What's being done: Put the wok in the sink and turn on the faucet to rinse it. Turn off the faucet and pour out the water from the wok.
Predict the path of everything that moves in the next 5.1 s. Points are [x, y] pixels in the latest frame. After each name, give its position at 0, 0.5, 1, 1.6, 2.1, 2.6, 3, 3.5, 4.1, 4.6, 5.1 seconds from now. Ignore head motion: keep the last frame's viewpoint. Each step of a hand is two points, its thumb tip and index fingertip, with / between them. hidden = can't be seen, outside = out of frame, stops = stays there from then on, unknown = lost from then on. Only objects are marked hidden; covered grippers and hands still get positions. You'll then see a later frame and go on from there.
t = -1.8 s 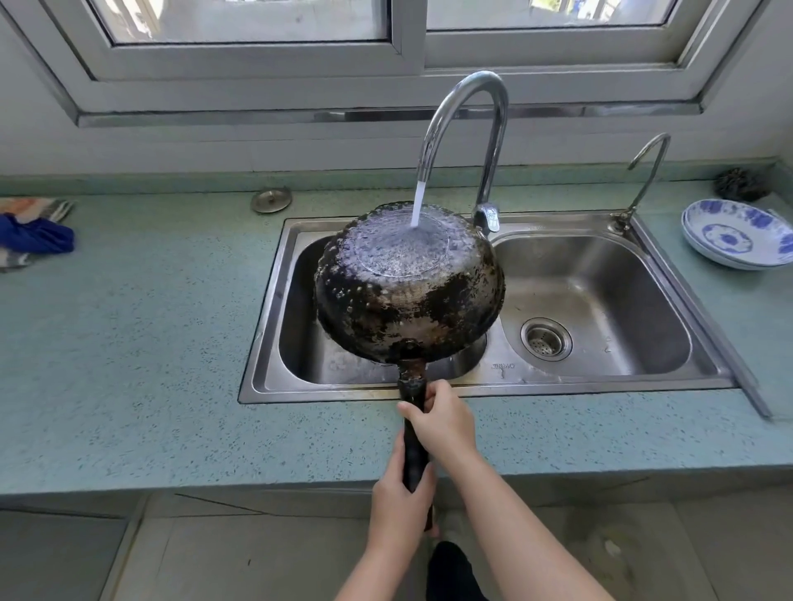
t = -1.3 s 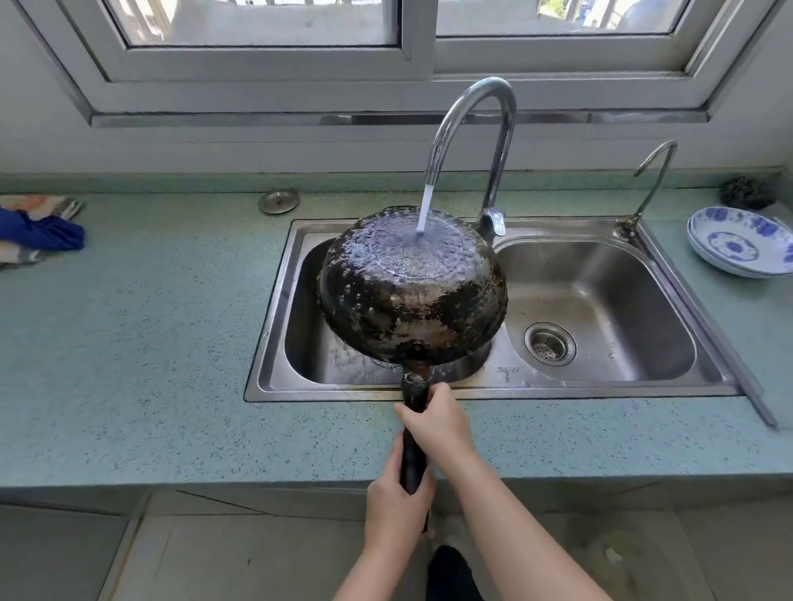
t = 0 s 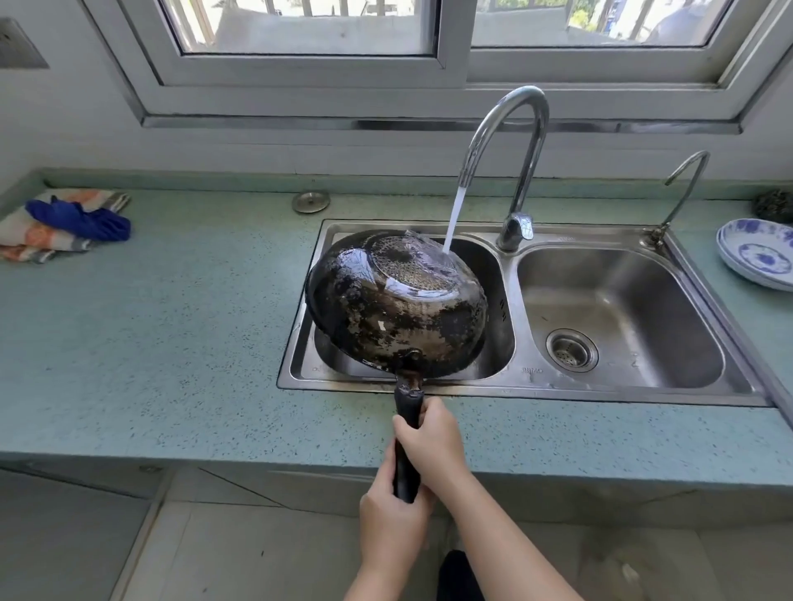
black wok with long handle: [396, 302] [375, 284] [401, 275] [415, 295] [426, 297] stops
left hand: [437, 480]/[403, 427] [394, 461]/[365, 407] [371, 447]/[362, 386] [417, 465]/[406, 397] [423, 455]/[415, 400] [433, 461]/[407, 412] [455, 410]/[435, 373] [513, 302]/[498, 291] [508, 304]/[492, 298] [470, 356]/[459, 328] [436, 433]/[411, 387]
right hand: [396, 412]/[410, 410] [372, 397]/[379, 396] [367, 389]/[358, 395] [401, 394]/[378, 401] [409, 398]/[415, 412] [432, 411]/[430, 399] [484, 373]/[494, 347] [523, 270]/[536, 234] [511, 286]/[521, 254] [500, 311]/[511, 282] [454, 405]/[463, 376]

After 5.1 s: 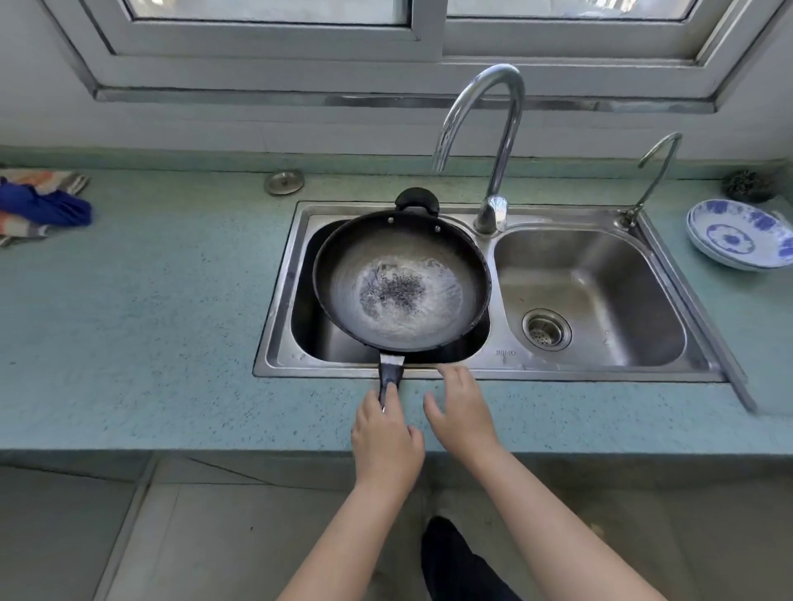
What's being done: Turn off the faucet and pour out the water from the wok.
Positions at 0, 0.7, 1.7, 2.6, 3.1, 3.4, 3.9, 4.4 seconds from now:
black wok with long handle: [401, 281] [408, 284] [417, 269] [401, 267] [383, 275] [384, 274] [390, 268] [357, 263]
left hand: [409, 418]/[386, 375] [393, 434]/[383, 423] [390, 453]/[388, 436] [391, 445]/[395, 433] [397, 446]/[393, 437] [399, 447]/[397, 437] [407, 450]/[413, 432] [368, 431]/[373, 428]
right hand: [427, 391]/[437, 361] [394, 393]/[388, 406] [386, 383]/[375, 395] [375, 383]/[378, 395] [372, 388]/[377, 399] [376, 386]/[382, 399] [386, 384]/[388, 397] [356, 373]/[346, 386]

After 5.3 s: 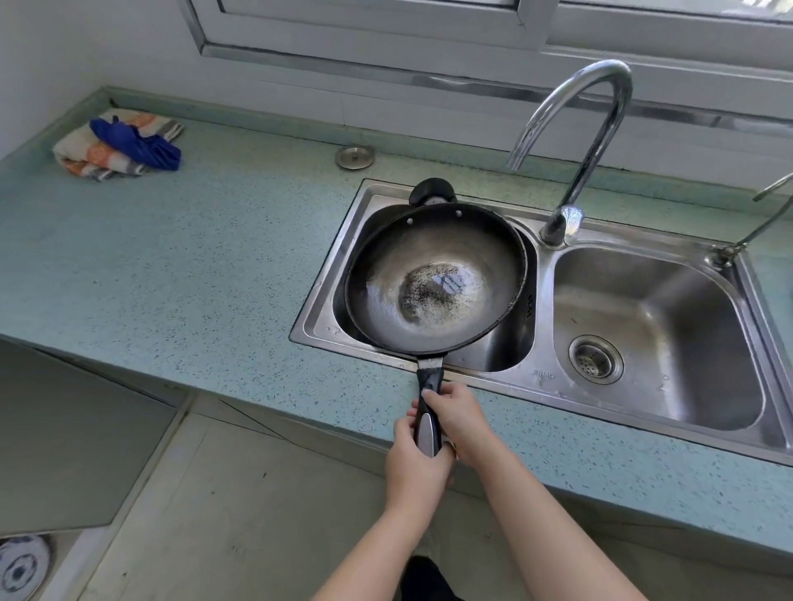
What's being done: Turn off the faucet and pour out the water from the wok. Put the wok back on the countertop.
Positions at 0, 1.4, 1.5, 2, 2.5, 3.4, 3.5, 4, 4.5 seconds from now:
black wok with long handle: [436, 280] [351, 250] [322, 250] [111, 302] outside outside outside outside outside
left hand: [450, 443]/[432, 421] [376, 422]/[351, 398] [354, 426]/[326, 403] [192, 494]/[154, 475] outside outside outside outside outside
right hand: [424, 395]/[419, 397] [337, 376]/[346, 369] [313, 378]/[322, 370] [146, 448]/[170, 435] [22, 592]/[52, 575] outside outside outside outside

